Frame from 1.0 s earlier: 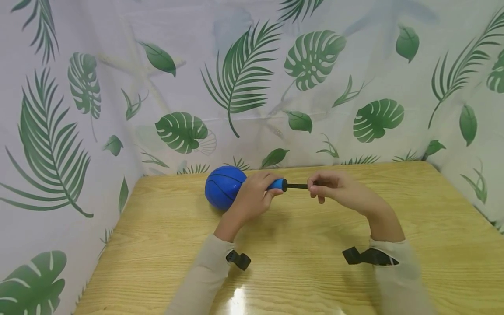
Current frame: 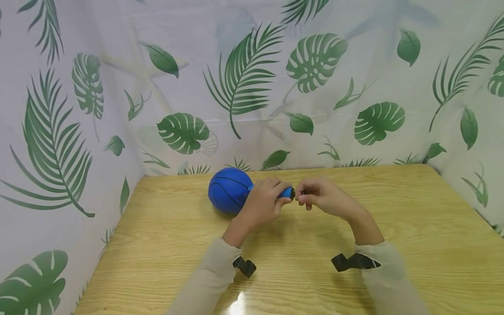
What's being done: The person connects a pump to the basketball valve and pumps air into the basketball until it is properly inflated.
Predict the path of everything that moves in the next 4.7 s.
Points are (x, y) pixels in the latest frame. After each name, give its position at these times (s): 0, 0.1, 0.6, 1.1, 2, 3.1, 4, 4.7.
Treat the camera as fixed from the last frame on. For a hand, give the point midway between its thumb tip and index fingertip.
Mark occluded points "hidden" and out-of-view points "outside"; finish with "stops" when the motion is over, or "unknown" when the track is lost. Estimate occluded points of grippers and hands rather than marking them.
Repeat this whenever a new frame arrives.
blue hand pump with black plunger: (279, 192) (279, 192) (279, 189) (271, 184) (278, 190) (276, 187) (271, 184) (275, 186)
left hand: (296, 190) (296, 190) (294, 188) (286, 180) (295, 188) (292, 184) (286, 179) (291, 184)
right hand: (302, 196) (301, 196) (307, 194) (331, 185) (300, 191) (314, 185) (322, 183) (313, 184)

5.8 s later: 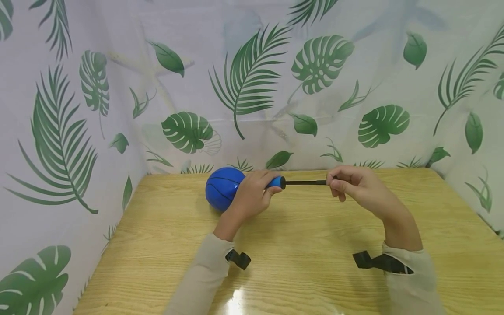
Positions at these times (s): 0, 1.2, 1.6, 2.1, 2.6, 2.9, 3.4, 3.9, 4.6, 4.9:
blue hand pump with black plunger: (272, 183) (278, 186) (274, 183) (278, 188) (280, 189) (273, 182) (274, 184) (281, 191) (274, 184) (273, 184)
left hand: (287, 179) (294, 184) (288, 179) (295, 186) (295, 186) (288, 179) (290, 181) (298, 188) (289, 181) (288, 180)
right hand: (330, 182) (312, 188) (332, 183) (311, 187) (305, 190) (327, 183) (328, 182) (305, 191) (325, 184) (331, 180)

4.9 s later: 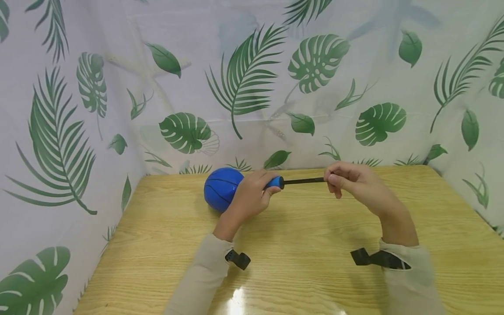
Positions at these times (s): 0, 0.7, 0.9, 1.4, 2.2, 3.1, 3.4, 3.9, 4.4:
blue hand pump with black plunger: (271, 183) (278, 188) (278, 188) (271, 183) (278, 189) (269, 182) (273, 185) (280, 190) (279, 189)
left hand: (286, 179) (294, 186) (293, 186) (286, 178) (294, 187) (284, 178) (289, 182) (296, 187) (294, 188)
right hand: (328, 179) (301, 189) (303, 188) (329, 180) (301, 189) (326, 179) (317, 182) (303, 189) (305, 189)

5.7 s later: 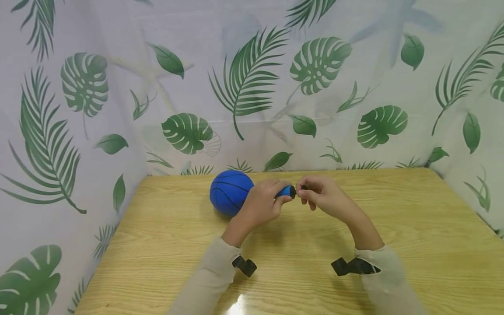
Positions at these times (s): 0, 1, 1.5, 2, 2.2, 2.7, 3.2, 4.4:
left hand: (296, 190) (290, 188) (264, 184) stops
right hand: (302, 191) (303, 194) (302, 192) (303, 187) (302, 187) (294, 194) (288, 200) (285, 200)

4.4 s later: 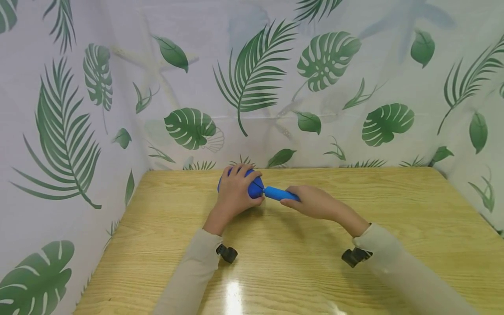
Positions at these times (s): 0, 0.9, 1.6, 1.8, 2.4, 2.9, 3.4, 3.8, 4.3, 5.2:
blue hand pump with black plunger: (285, 195) (286, 198) (287, 197) (287, 197) (287, 198) (288, 199) (288, 199) (289, 199) (290, 200) (312, 199)
right hand: (289, 199) (290, 201) (293, 199) (293, 197) (293, 202) (294, 203) (295, 203) (296, 200) (298, 201) (316, 201)

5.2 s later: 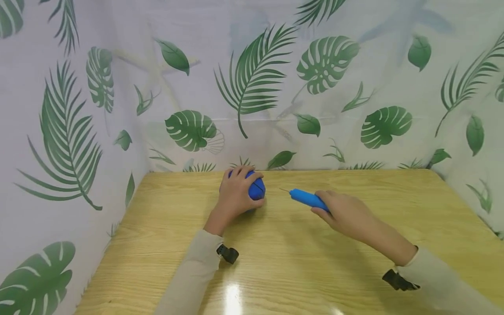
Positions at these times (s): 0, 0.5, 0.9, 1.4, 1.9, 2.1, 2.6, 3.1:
blue hand pump with black plunger: (312, 200) (325, 195) (329, 191) (331, 191) (330, 193) (329, 194) (329, 199) (329, 199)
right hand: (316, 203) (326, 193) (329, 190) (333, 190) (331, 192) (331, 194) (330, 197) (330, 198)

